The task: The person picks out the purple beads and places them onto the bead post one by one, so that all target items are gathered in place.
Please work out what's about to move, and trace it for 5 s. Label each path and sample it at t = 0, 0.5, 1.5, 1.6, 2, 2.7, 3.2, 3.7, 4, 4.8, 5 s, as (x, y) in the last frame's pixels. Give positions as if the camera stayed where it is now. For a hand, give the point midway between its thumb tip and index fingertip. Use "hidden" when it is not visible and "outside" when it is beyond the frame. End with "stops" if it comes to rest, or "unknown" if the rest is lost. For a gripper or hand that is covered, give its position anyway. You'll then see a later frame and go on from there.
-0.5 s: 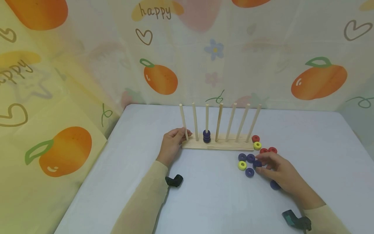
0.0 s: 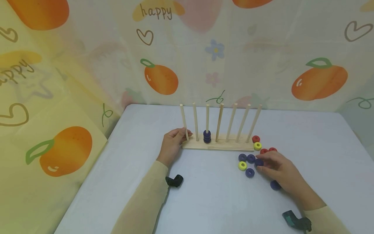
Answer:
purple bead: (259, 162) (260, 159) (251, 150) (249, 148) (244, 142) (231, 131) (221, 119) (214, 108) (211, 105) (208, 105) (208, 104)
right hand: (252, 163) (253, 159) (245, 151) (243, 150) (237, 144) (225, 133) (215, 121) (208, 110) (205, 107) (202, 106) (202, 105)

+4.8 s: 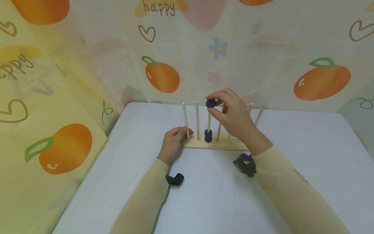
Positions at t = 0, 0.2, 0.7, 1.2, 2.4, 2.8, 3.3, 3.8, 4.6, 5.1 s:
purple bead: (211, 103) (210, 103) (209, 113) (209, 129) stops
right hand: (205, 105) (205, 104) (204, 106) (205, 107) (222, 106) (234, 111) (243, 124) (246, 139) (252, 152) (248, 158)

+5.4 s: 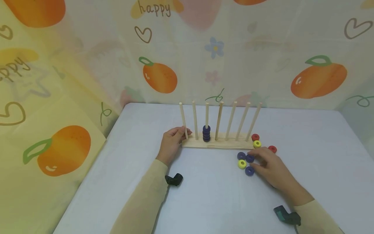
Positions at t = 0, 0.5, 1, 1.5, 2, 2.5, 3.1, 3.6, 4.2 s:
purple bead: (250, 158) (250, 159) (251, 159) (251, 157) (252, 155) (249, 154) (244, 150) (237, 142) (228, 133)
right hand: (245, 159) (245, 160) (245, 160) (245, 158) (246, 156) (242, 155) (237, 151) (232, 143) (224, 134)

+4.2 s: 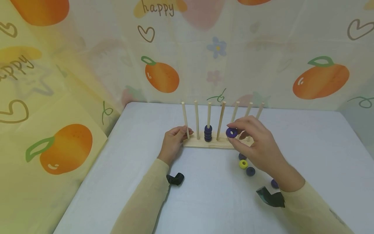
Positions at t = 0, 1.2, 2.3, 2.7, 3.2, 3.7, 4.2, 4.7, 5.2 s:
purple bead: (231, 133) (213, 108) (210, 103) (210, 104) (209, 105) (210, 106) (209, 125) stops
right hand: (226, 134) (206, 108) (203, 102) (203, 104) (203, 106) (203, 107) (204, 106) (209, 107) (218, 110)

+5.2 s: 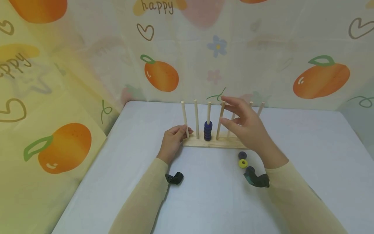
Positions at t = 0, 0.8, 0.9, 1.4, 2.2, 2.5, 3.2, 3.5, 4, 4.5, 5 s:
right hand: (218, 109) (242, 118) (243, 121) (249, 137) (252, 156) (249, 163) (246, 169) (245, 170) (246, 171) (247, 168) (247, 166)

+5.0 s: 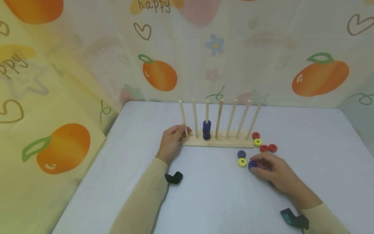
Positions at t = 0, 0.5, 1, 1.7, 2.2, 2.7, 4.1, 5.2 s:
purple bead: (252, 165) (254, 162) (251, 158) (243, 147) (236, 142) (228, 134) (208, 104) (208, 100)
right hand: (247, 165) (248, 163) (245, 159) (238, 149) (230, 143) (222, 135) (203, 106) (202, 102)

